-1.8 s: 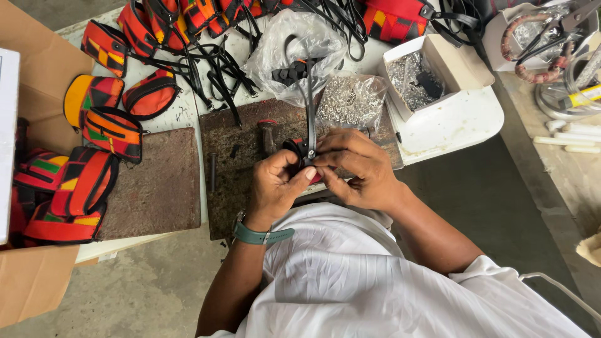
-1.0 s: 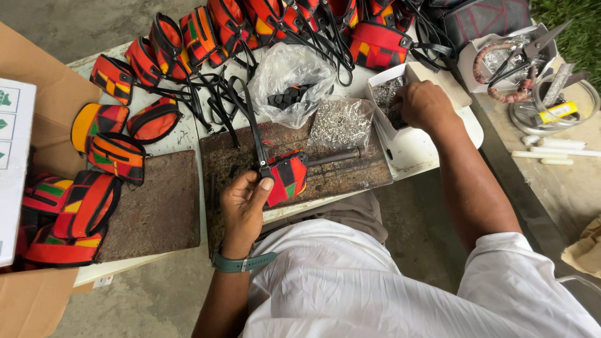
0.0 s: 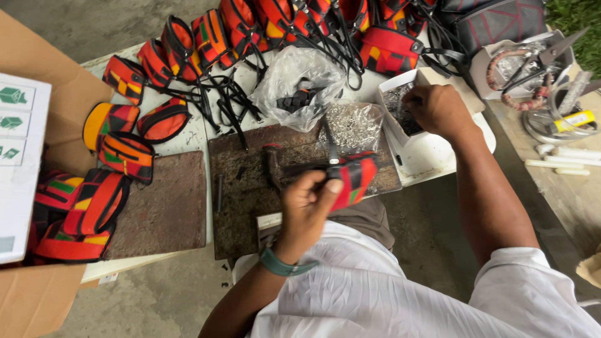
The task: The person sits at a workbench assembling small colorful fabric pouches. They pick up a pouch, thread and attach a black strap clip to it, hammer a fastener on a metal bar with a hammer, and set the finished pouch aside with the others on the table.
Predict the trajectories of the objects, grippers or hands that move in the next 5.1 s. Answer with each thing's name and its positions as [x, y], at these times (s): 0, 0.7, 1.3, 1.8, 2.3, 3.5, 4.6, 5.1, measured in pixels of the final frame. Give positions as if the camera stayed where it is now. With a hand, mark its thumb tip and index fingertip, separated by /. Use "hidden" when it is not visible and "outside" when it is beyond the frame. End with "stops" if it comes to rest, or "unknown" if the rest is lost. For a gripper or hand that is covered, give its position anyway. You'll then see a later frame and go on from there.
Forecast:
red patchwork pouch with black strap: [350, 180] [312, 168] [315, 158] [298, 154] [290, 159] [301, 195] [280, 216] [308, 184]
small silver rivet: hidden [367, 152] [309, 172] [313, 171] [314, 175] hidden hidden hidden
left hand: [336, 185]/[335, 183] [297, 172]/[298, 171] [305, 172]/[307, 167] [306, 176]/[301, 170] [308, 178]/[305, 172] [289, 190]/[282, 196] [284, 230]/[278, 223] [293, 184]/[289, 183]
right hand: [411, 103]/[406, 100] [375, 142]/[374, 140] [316, 177]/[333, 157] [319, 172]/[338, 146] [321, 171]/[323, 135] [313, 206]/[307, 173] [304, 228]/[301, 201] [327, 176]/[320, 167]

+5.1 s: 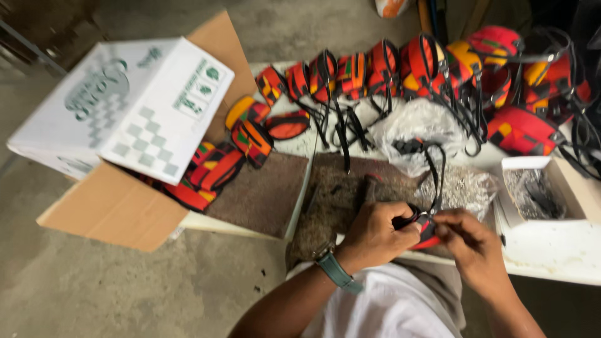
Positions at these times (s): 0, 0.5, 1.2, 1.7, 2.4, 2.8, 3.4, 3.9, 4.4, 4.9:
red patchwork pouch with black strap: [424, 231] [392, 261] [342, 283] [314, 268] [324, 274] [331, 274] stops
metal punch rod: [312, 197] [312, 197] [311, 197] [290, 206] [318, 245] [323, 253] [328, 254] stops
hammer with metal handle: [370, 191] [370, 191] [370, 191] [370, 191] [370, 191] [394, 221] [396, 205] [354, 234] [381, 211] [390, 211]
left hand: [417, 226]/[410, 223] [401, 224]/[402, 228] [317, 205]/[300, 201] [294, 213]/[292, 204] [323, 253]/[321, 243] [328, 260]/[322, 245] [329, 262]/[324, 250] [328, 262]/[324, 257] [326, 263]/[324, 249] [330, 262]/[326, 249]
right hand: [440, 231]/[435, 220] [419, 278]/[426, 247] [367, 300]/[376, 287] [337, 280]/[336, 268] [336, 285]/[328, 262] [405, 233]/[412, 219] [392, 226]/[412, 220] [376, 236]/[370, 219] [414, 224]/[411, 212] [413, 229]/[402, 207]

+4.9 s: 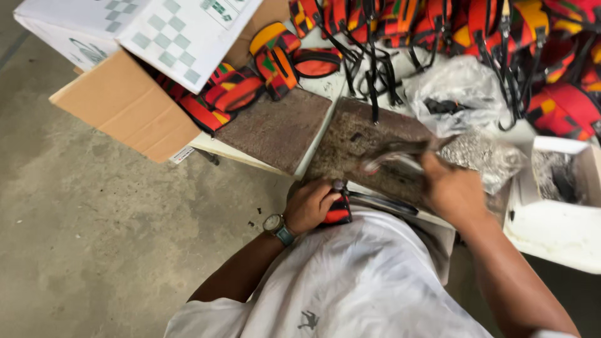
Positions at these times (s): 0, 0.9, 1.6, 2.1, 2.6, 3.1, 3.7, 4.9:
red patchwork pouch with black strap: [336, 208] [326, 207] [329, 214] [328, 213] [319, 201] [329, 200] [335, 199] [333, 205]
metal punch rod: [338, 186] [324, 181] [320, 193] [315, 192] [271, 172] [323, 176] [335, 185] [327, 190]
hammer with metal handle: [408, 157] [422, 177] [422, 177] [422, 177] [422, 177] [422, 177] [414, 174] [387, 178]
left hand: [337, 194]/[336, 182] [331, 189]/[332, 182] [322, 198]/[324, 192] [317, 197]/[318, 191] [274, 178]/[272, 170] [328, 183]/[329, 178] [334, 192]/[335, 185] [333, 198]/[334, 191]
right hand: [427, 178]/[422, 156] [363, 198]/[362, 186] [354, 240]/[355, 215] [342, 236]/[345, 211] [332, 220]/[335, 210] [330, 221]/[327, 205] [392, 187]/[411, 174] [391, 183]/[380, 166]

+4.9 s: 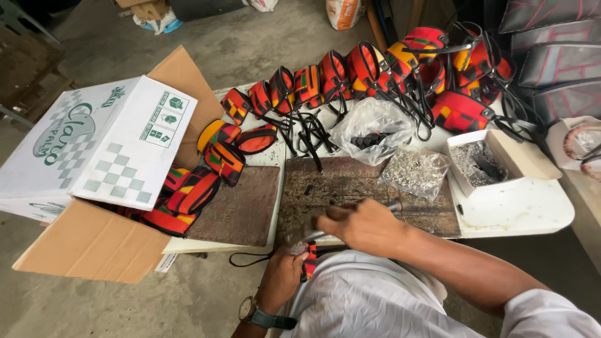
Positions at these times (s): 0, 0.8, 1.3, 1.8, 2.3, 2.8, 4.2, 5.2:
red patchwork pouch with black strap: [307, 261] [306, 261] [298, 255] [361, 197] [336, 172] [334, 182] [345, 189] [439, 116]
metal punch rod: [297, 249] [287, 250] [281, 235] [285, 186] hidden hidden hidden hidden
hammer with metal handle: [329, 223] [355, 198] [372, 185] stops
left hand: [305, 254]/[303, 247] [297, 252]/[294, 243] [288, 235]/[287, 233] [292, 191]/[281, 191] [321, 186]/[314, 165] [321, 195]/[316, 175] [333, 192]/[321, 170] [378, 168]/[363, 143]
right hand: [336, 225]/[320, 215] [374, 211]/[358, 190] [318, 274]/[305, 271] [388, 196]/[395, 187] [373, 196]/[388, 161] [368, 192]/[374, 167] [386, 184]/[387, 170] [473, 122]/[479, 114]

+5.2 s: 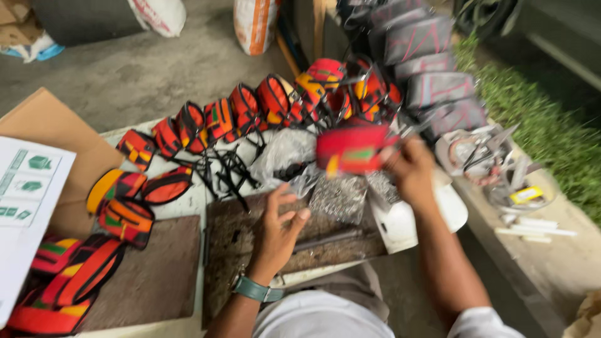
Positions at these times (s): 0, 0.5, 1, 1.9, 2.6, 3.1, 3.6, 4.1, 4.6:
red patchwork pouch with black strap: [354, 147] [387, 106] stops
clear plastic bag of black tabs: [289, 161] [289, 161] [299, 162] [182, 210] [165, 217] [287, 145] [310, 160] [326, 153] [326, 153]
bunch of black straps with clips: [230, 172] [230, 172] [230, 172] [230, 172] [230, 172] [230, 172] [224, 161] [220, 170] [215, 173]
left hand: [305, 213]/[286, 187] [282, 238]/[275, 231] [284, 168]/[278, 159] [154, 220]/[132, 206] [120, 204]/[133, 200] [224, 110]/[242, 113] [256, 170]/[247, 166] [207, 161]/[210, 166] [231, 182]/[213, 189]
right hand: [384, 153]/[387, 145] [397, 117]/[402, 119] [415, 125]/[422, 117] [294, 170]/[299, 158] [181, 204]/[184, 200] [320, 111]/[313, 107] [298, 141]/[300, 134] [253, 172]/[249, 168] [236, 174]/[240, 173]

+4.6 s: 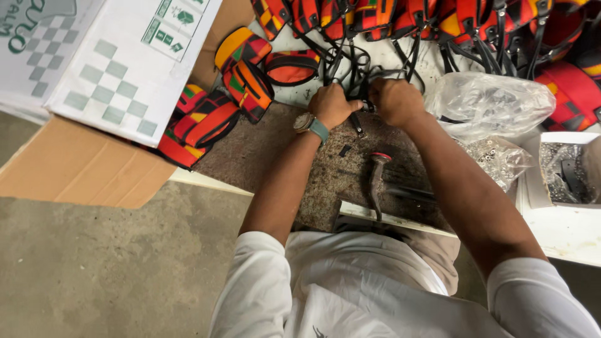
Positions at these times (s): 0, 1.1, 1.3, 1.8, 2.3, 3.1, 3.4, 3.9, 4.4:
bunch of black straps with clips: [349, 83] [327, 140] [303, 140] [337, 108] [296, 148] [296, 136] [278, 148] [297, 127] [264, 141]
left hand: [362, 100]/[340, 100] [340, 156]/[344, 142] [316, 144]/[319, 141] [354, 112]/[358, 103] [309, 153]/[312, 134] [303, 130]/[307, 127] [283, 136]/[284, 136] [315, 123]/[314, 118] [272, 133]/[278, 136]
right hand: [371, 93]/[374, 92] [386, 99]/[382, 88] [380, 104]/[374, 99] [379, 91]/[372, 82] [406, 104]/[395, 103] [312, 147]/[311, 133] [353, 100]/[363, 87] [375, 101]/[373, 88] [315, 103]/[327, 89]

